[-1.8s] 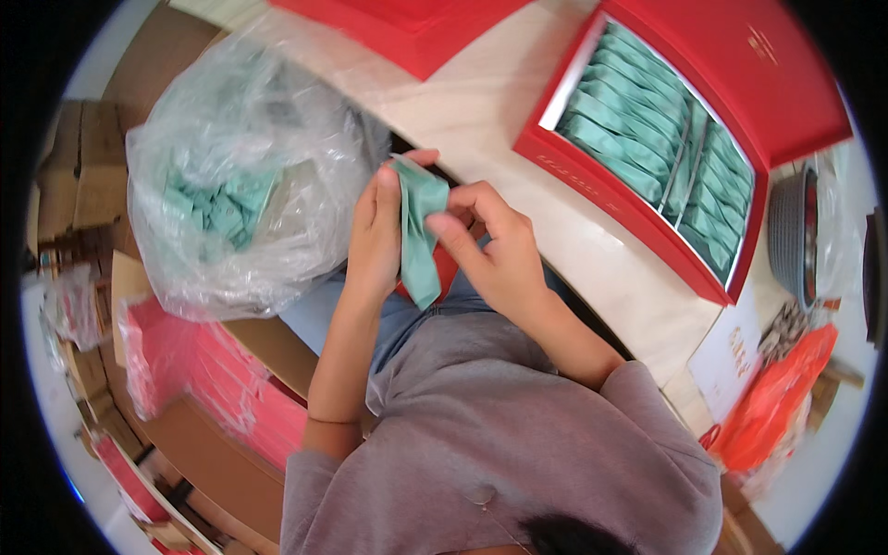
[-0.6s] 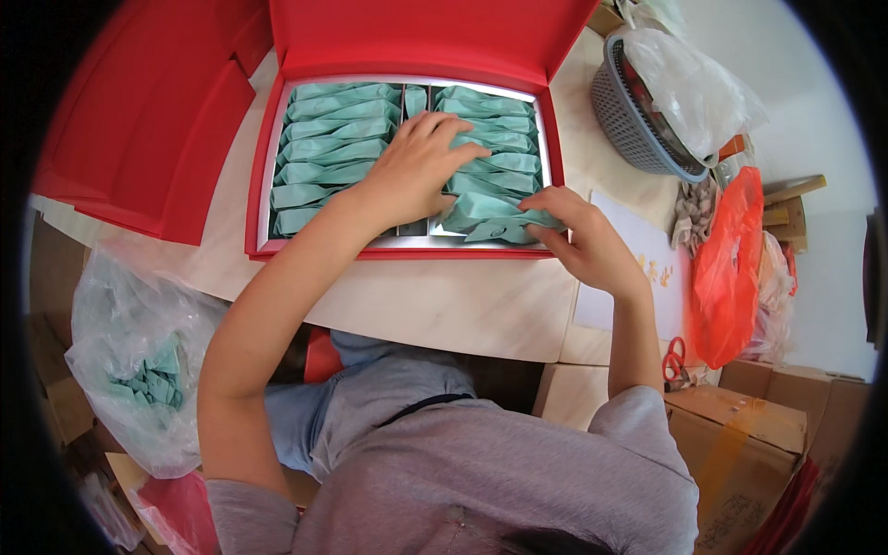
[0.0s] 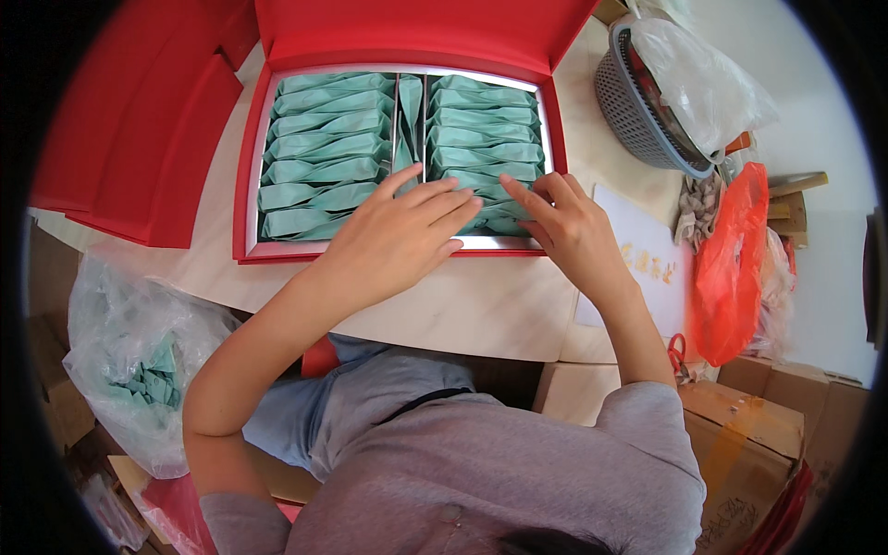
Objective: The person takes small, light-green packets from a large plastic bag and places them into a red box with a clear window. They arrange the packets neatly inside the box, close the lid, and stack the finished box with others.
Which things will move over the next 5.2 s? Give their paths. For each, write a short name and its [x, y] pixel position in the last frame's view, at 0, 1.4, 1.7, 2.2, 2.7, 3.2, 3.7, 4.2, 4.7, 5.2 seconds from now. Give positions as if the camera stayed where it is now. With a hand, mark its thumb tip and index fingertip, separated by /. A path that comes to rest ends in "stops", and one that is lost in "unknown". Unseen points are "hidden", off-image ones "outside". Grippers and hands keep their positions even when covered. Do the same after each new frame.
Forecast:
translucent sheet with gold lettering: [638, 264] [638, 264] [638, 264] [638, 264] [641, 269] [551, 155] [386, 135] [406, 153] [404, 149] hidden
left hand: [451, 243]/[475, 207] [431, 204]/[445, 195] [443, 212]/[461, 197] [445, 254]/[454, 241] [412, 248]/[419, 234] [322, 190]/[316, 148] [271, 192]/[255, 154] [277, 171]/[263, 129] [175, 180]/[204, 149] [248, 197]/[267, 170]
right hand: [530, 224]/[511, 189] [562, 216]/[549, 205] [617, 203]/[623, 195] [584, 258]/[593, 260] [601, 247]/[606, 255] [449, 100]/[454, 118] [381, 69]/[395, 42] [534, 134]/[556, 103] [657, 58]/[616, 32] [575, 145]/[544, 143]

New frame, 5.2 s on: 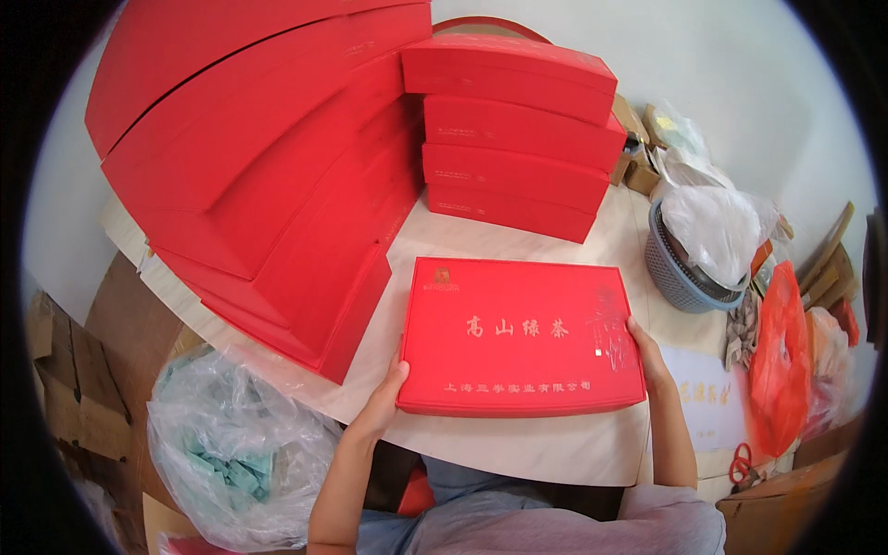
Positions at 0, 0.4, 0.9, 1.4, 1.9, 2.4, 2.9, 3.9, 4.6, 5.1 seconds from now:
red hinged gift box: [519, 336] [506, 361] [465, 411] [444, 329] outside outside outside stops
left hand: [404, 362]/[411, 344] [419, 456]/[391, 427] [379, 508]/[355, 468] outside/[222, 470] unknown
right hand: [633, 318]/[612, 321] [623, 333]/[604, 331] [594, 351]/[570, 356] [669, 303]/[634, 278] outside outside unknown

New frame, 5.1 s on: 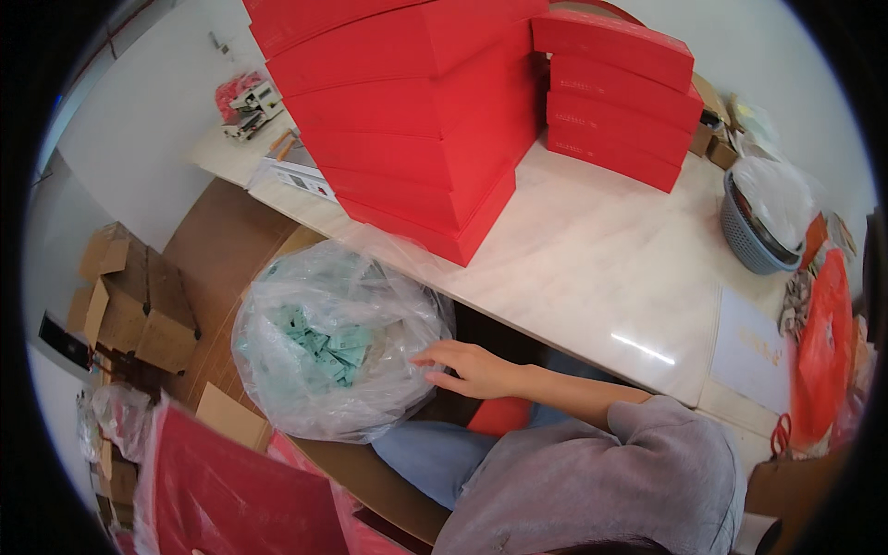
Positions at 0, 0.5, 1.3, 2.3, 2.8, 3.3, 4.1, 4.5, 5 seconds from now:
red hinged gift box: [243, 493] [604, 129] [683, 176] [714, 155] [700, 124] [626, 171] [651, 299] [643, 282] [653, 269]
clear plastic box wrapper: [236, 488] [599, 115] [715, 87] [786, 203] stops
left hand: [196, 537]/[160, 551] [295, 392]/[291, 247] [637, 117]/[616, 59] [641, 135]/[652, 102] [630, 114]/[609, 76] [577, 286]/[559, 258] [546, 244]/[546, 237] [579, 366]/[565, 311] [594, 258]/[541, 195]
right hand: [439, 374]/[424, 355] [716, 156]/[672, 104] [716, 2]/outside [777, 240]/[778, 243] [763, 233]/[762, 241] [747, 155]/[729, 120] [766, 281]/[751, 273] [750, 302]/[740, 303] [775, 270]/[761, 262]

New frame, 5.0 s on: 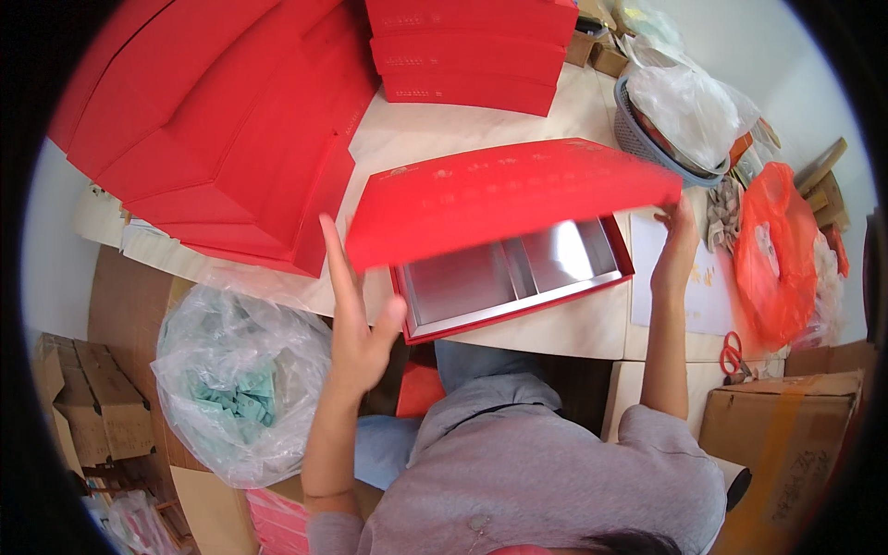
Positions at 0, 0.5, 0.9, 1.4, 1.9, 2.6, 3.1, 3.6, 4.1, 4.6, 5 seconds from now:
red hinged gift box: [506, 250] [494, 231] [345, 313] stops
bunch of light-green tea packets: hidden hidden hidden hidden hidden hidden [272, 374] [260, 384] [294, 451] [282, 436] [267, 458]
left hand: [404, 291]/[325, 216] [363, 91]/[321, 67] [361, 164]/[329, 130] [343, 448]/[342, 440] [331, 435]/[327, 428] [359, 475]/[357, 468] [311, 441]/[308, 435] [268, 410]/[261, 416] [285, 443]/[277, 445] [265, 439]/[269, 427] [252, 451]/[264, 447]
right hand: [684, 200]/[662, 187] [490, 231]/[486, 188] [482, 246]/[474, 205] [474, 259]/[470, 254] [308, 384]/[296, 381] [240, 372]/[221, 350] [286, 392]/[273, 386] [274, 381]/[266, 373] [245, 391]/[237, 376] [263, 405]/[254, 415] [283, 450]/[272, 444]

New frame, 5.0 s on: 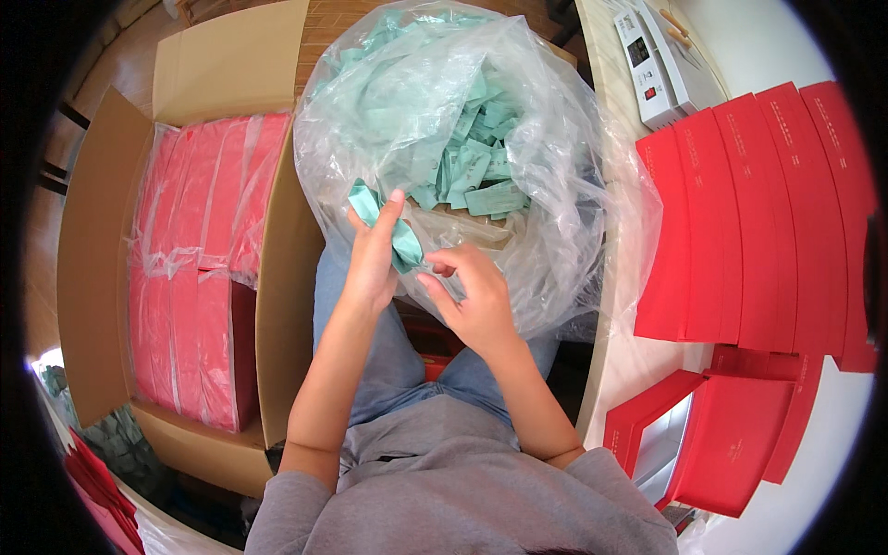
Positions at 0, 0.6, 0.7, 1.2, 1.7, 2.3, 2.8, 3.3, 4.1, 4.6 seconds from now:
bunch of light-green tea packets: [387, 226] [383, 230] [365, 224] [359, 249] [380, 227] [368, 235] [385, 251] [400, 256] [412, 287] [408, 304]
left hand: [394, 193]/[388, 202] [390, 196]/[398, 200] [370, 193]/[357, 187] [355, 232]/[335, 197] [335, 207]/[383, 201] [328, 225]/[368, 209] [391, 240]/[381, 209] [420, 242]/[391, 205] [398, 251]/[442, 250] [389, 260]/[435, 264]
right hand: [426, 278]/[437, 261] [431, 277]/[429, 274] [442, 266]/[445, 269] [428, 270]/[435, 275] [408, 273]/[420, 234] [412, 266]/[435, 245] [459, 179]/[483, 161] [438, 200]/[446, 183] [449, 253]/[444, 209] [434, 261]/[427, 227]

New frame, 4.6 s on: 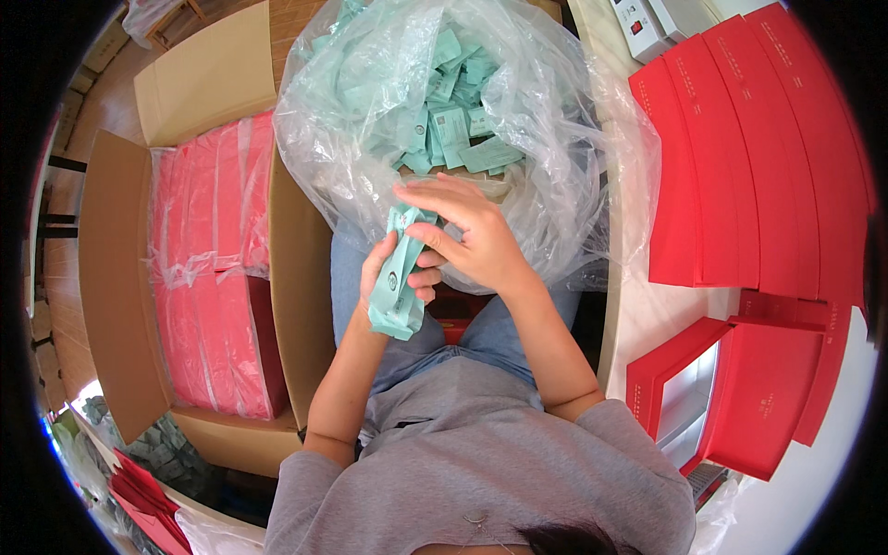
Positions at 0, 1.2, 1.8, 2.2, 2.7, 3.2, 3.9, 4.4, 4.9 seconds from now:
bunch of light-green tea packets: [401, 272] [418, 228] [661, 337] [703, 374] [699, 373] [688, 386] stops
light-green tea packet: [490, 154] [490, 154] [490, 154] [490, 154] [490, 154] [490, 154] [427, 233] [426, 281] [449, 274]
left hand: [380, 231]/[427, 228] [402, 205]/[427, 184] [566, 302]/[575, 278] [567, 306]/[574, 291] [542, 300]/[547, 289] [472, 273]/[480, 264] [401, 213]/[424, 211] [415, 237]/[448, 249] [462, 277]/[456, 244]
right hand: [418, 226]/[405, 194] [445, 281]/[466, 229] [659, 367]/[695, 364] [695, 396]/[717, 395] [697, 392]/[723, 391] [493, 231]/[492, 222] [446, 243]/[434, 237] [432, 258]/[430, 224] [431, 281]/[445, 212]

